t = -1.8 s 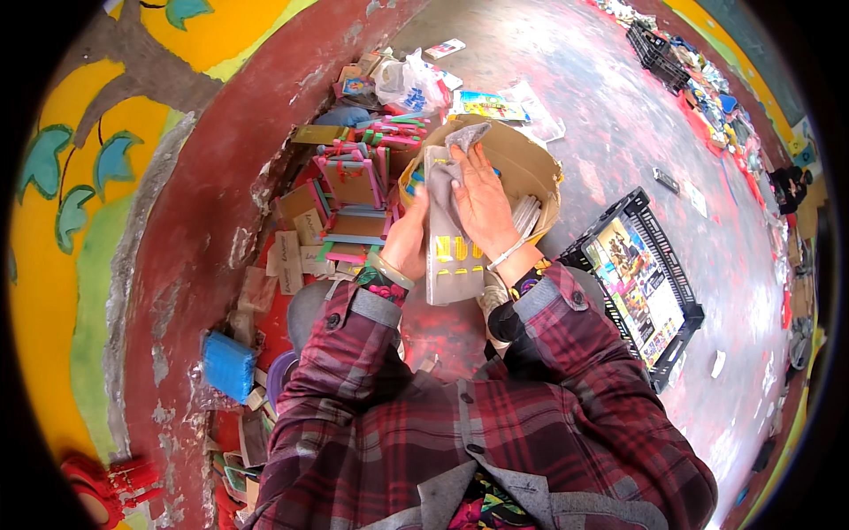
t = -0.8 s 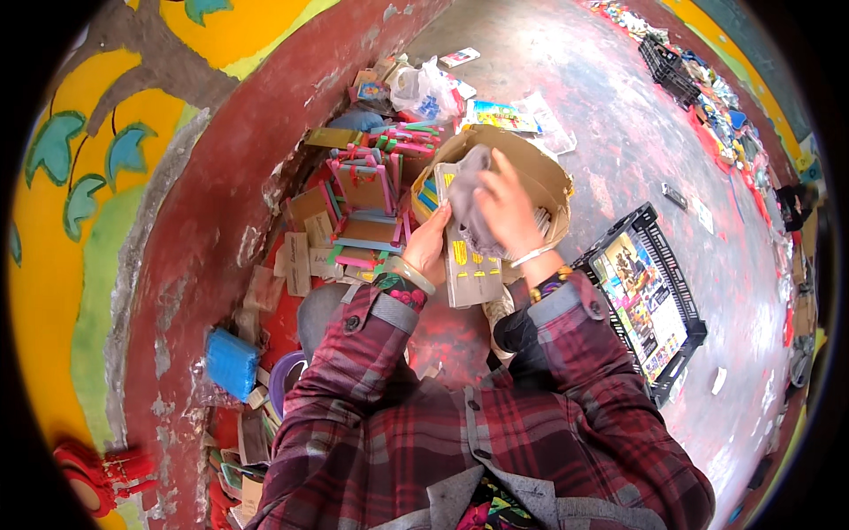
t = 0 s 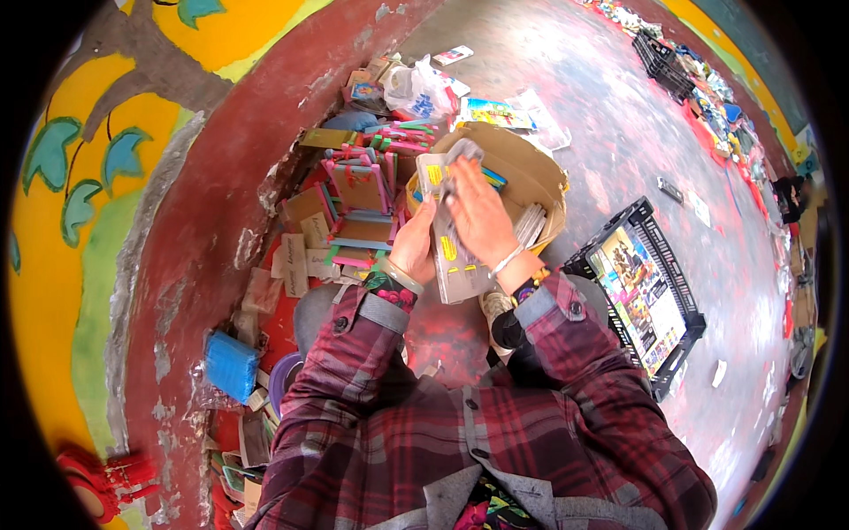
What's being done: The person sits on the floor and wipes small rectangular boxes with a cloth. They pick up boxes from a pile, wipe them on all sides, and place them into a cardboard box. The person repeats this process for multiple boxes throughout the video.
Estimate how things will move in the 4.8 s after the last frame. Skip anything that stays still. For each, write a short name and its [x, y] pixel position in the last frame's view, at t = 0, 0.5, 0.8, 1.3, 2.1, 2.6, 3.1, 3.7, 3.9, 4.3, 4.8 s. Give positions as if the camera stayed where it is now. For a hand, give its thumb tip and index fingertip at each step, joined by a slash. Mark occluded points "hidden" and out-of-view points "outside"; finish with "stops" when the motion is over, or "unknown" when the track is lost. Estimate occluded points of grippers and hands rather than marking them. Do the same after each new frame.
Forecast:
grey-purple cloth: [460, 166] [476, 205] [449, 247] [428, 246] [450, 246] [476, 199] [456, 226] [516, 191] [511, 192] [514, 202] [502, 194]
white LANFEI box with yellow labels: [451, 231] [457, 229] [389, 199] [390, 199] [375, 177] [377, 163] [422, 176] [484, 215] [479, 219] [478, 228] [413, 177]
left hand: [426, 197]/[449, 191] [440, 201]/[449, 196] [365, 180]/[379, 175] [349, 200]/[366, 189] [366, 172]/[386, 149] [352, 168]/[373, 161] [393, 183]/[412, 183] [457, 212]/[446, 222] [456, 217]/[436, 223] [459, 223]/[438, 230] [380, 180]/[417, 176]
right hand: [453, 202]/[457, 168] [474, 169]/[466, 171] [434, 211]/[434, 216] [445, 209]/[432, 206] [462, 205]/[442, 217] [503, 167]/[479, 171] [453, 203]/[460, 188] [525, 155]/[527, 147] [508, 168]/[511, 154] [509, 162]/[508, 158] [532, 153]/[511, 162]

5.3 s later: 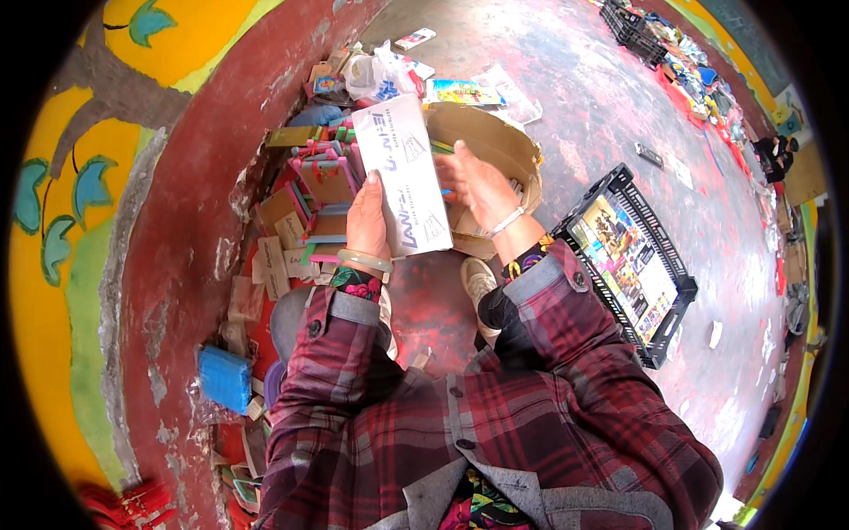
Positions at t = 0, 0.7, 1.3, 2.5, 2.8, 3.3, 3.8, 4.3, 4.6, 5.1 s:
grey-purple cloth: [433, 177] [376, 186] [353, 189] [363, 195] [369, 185] [444, 194] [494, 193] [486, 202] stops
white LANFEI box with yellow labels: [403, 175] [447, 133] [482, 183] [487, 213] [485, 203] stops
small board with pink, green and blue frame: [326, 232] [326, 232] [326, 232] [326, 232] [326, 232] [326, 232] [326, 232] [326, 232] [277, 217] [320, 179]
left hand: [371, 176]/[394, 172] [342, 171]/[368, 191] [316, 179]/[331, 192] [325, 184]/[340, 195] [351, 183]/[359, 174] [422, 187]/[439, 178] [245, 253]/[258, 251] [337, 283]/[344, 282] [350, 257]/[348, 249] [345, 185]/[337, 178]
right hand: [455, 143]/[431, 162] [476, 133]/[465, 119] [487, 191]/[482, 193] [491, 209]/[488, 209] [476, 168]/[472, 165] [445, 204]/[433, 175] [507, 157]/[501, 169] [496, 169]/[490, 179] [485, 165]/[477, 179] [494, 167]/[484, 184]

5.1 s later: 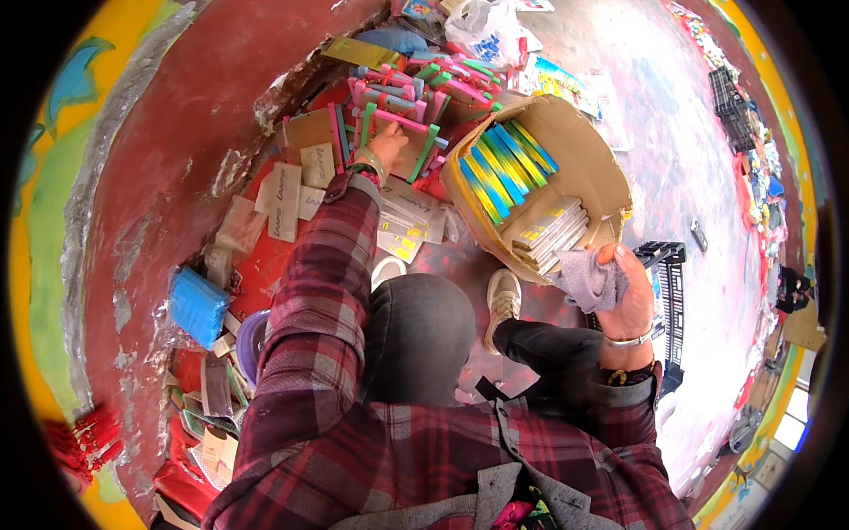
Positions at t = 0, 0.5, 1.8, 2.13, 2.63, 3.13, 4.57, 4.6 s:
grey-purple cloth: [589, 280] [583, 279] [534, 297] [539, 274] [572, 286] [565, 286] [527, 244] [534, 241]
LANFEI box with yellow and red end: hidden [354, 226] [393, 192] [491, 224] [555, 203] [542, 211] [491, 167] [485, 166]
left hand: [405, 137]/[396, 123] [361, 214]/[364, 217] [350, 200]/[357, 197] [422, 220]/[446, 213] [466, 194]/[476, 181] [522, 242]/[526, 221] [475, 186]/[492, 175] [472, 184]/[487, 172]
right hand: [624, 250]/[603, 260] [617, 248]/[597, 258] [540, 287]/[534, 237] [531, 251]/[541, 193] [577, 243]/[561, 234] [569, 245]/[553, 236] [539, 280]/[527, 251] [545, 277]/[534, 249]

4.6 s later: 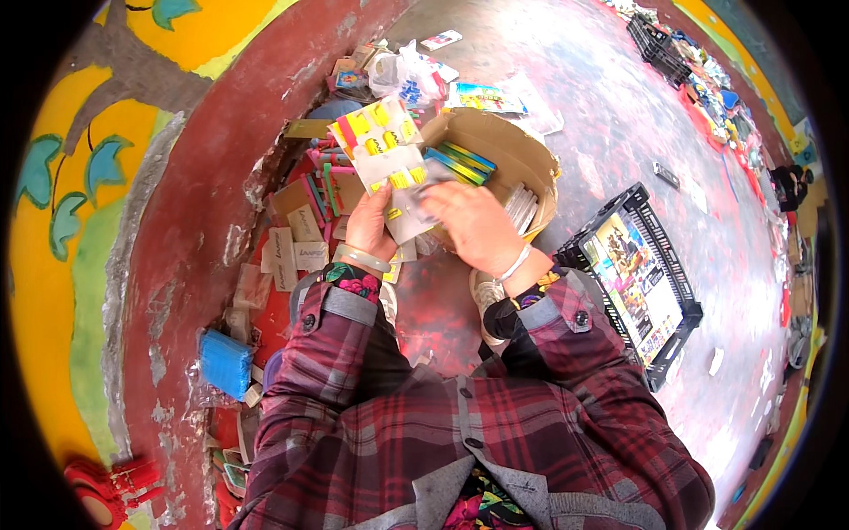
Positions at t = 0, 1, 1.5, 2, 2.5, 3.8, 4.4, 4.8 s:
grey-purple cloth: [427, 196] [402, 216] [447, 182] [436, 192] [454, 178] [425, 162] [407, 186] [516, 142]
LANFEI box with yellow and red end: [390, 167] [390, 165] [402, 161] [404, 165] [435, 180] [432, 183] [439, 191] [452, 197]
left hand: [383, 180]/[396, 171] [393, 190]/[395, 171] [397, 177]/[385, 153] [397, 180]/[393, 159] [420, 189]/[432, 171] [380, 193]/[415, 177] [392, 198]/[423, 184] [408, 194]/[464, 184]
right hand: [449, 219]/[430, 201] [433, 234]/[412, 220] [467, 190]/[459, 160] [451, 204]/[438, 180] [469, 179]/[465, 159] [434, 206]/[422, 180] [430, 214]/[414, 189] [533, 138]/[534, 123]

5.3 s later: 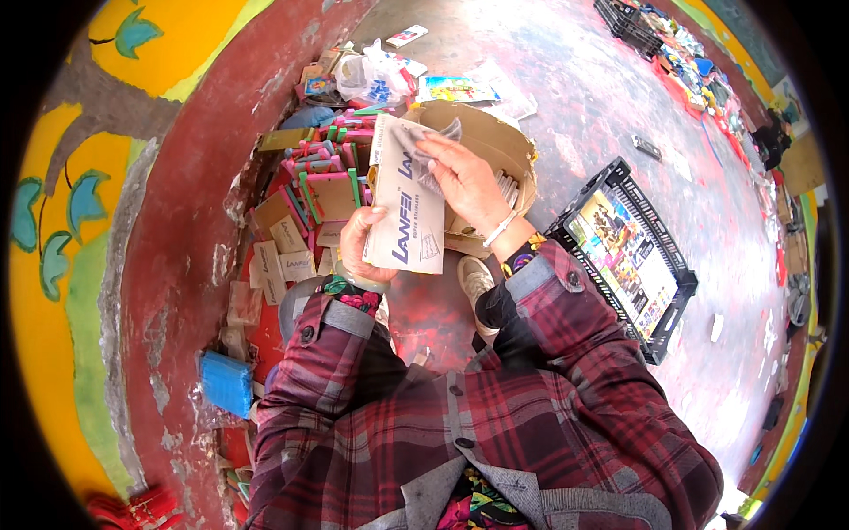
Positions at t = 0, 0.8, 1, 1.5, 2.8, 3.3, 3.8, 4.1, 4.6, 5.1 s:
grey-purple cloth: [438, 152] [477, 128] [456, 137] [419, 169] [395, 200] [402, 199] [457, 150] [467, 151] [427, 225] [410, 175]
LANFEI box with yellow and red end: [407, 193] [404, 191] [413, 194] [394, 181] [387, 186] [414, 192] [429, 191] [382, 173] [369, 175] [344, 188]
left hand: [374, 209]/[409, 190] [367, 205]/[398, 183] [388, 205]/[406, 176] [373, 195]/[379, 169] [346, 179]/[383, 160] [369, 180]/[407, 168] [419, 219]/[425, 185] [385, 199]/[384, 168] [369, 193]/[366, 168] [350, 190]/[348, 179]
right hand: [435, 165]/[422, 145] [498, 123]/[493, 107] [473, 128]/[471, 110] [433, 172]/[426, 152] [407, 216]/[392, 193] [419, 189]/[406, 174] [475, 144]/[470, 127] [481, 138]/[472, 128] [418, 204]/[405, 196] [419, 202]/[417, 154]

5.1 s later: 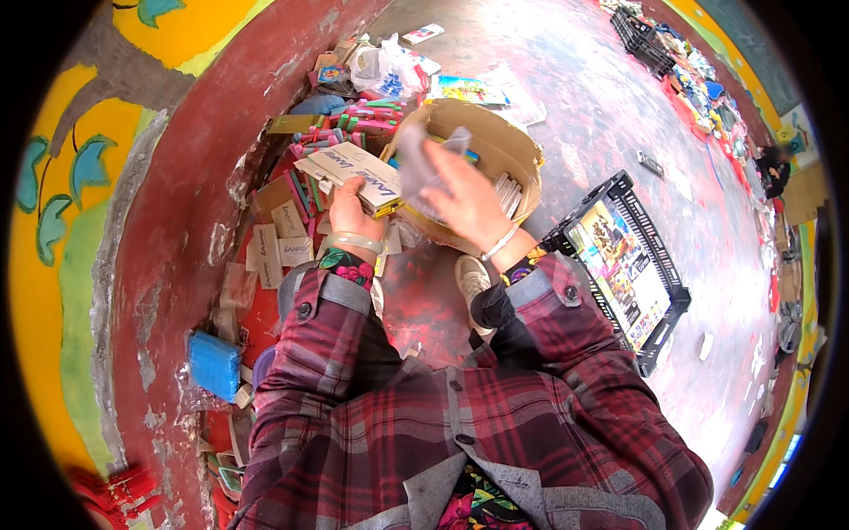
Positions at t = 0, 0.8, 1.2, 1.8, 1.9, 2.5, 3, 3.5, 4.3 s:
grey-purple cloth: [422, 166] [461, 177] [438, 206] [440, 190] [444, 187] [470, 140] [420, 181] [425, 186] [432, 193]
LANFEI box with yellow and red end: [353, 175] [407, 120] [356, 144] [403, 156] [401, 156] [413, 168] [428, 171] [455, 216] [418, 163]
left hand: [359, 177]/[358, 166] [395, 166]/[402, 153] [384, 170]/[379, 150] [422, 193]/[423, 168] [424, 194]/[426, 169] [426, 200]/[425, 171] [433, 218]/[437, 186] [450, 245]/[457, 210] [424, 207]/[425, 175]
right hand: [428, 193]/[431, 146] [468, 154]/[458, 142] [439, 180]/[428, 170] [440, 174]/[446, 153] [444, 170]/[449, 154] [467, 152]/[470, 129] [438, 184]/[422, 162] [439, 161]/[441, 165] [437, 211]/[441, 185]

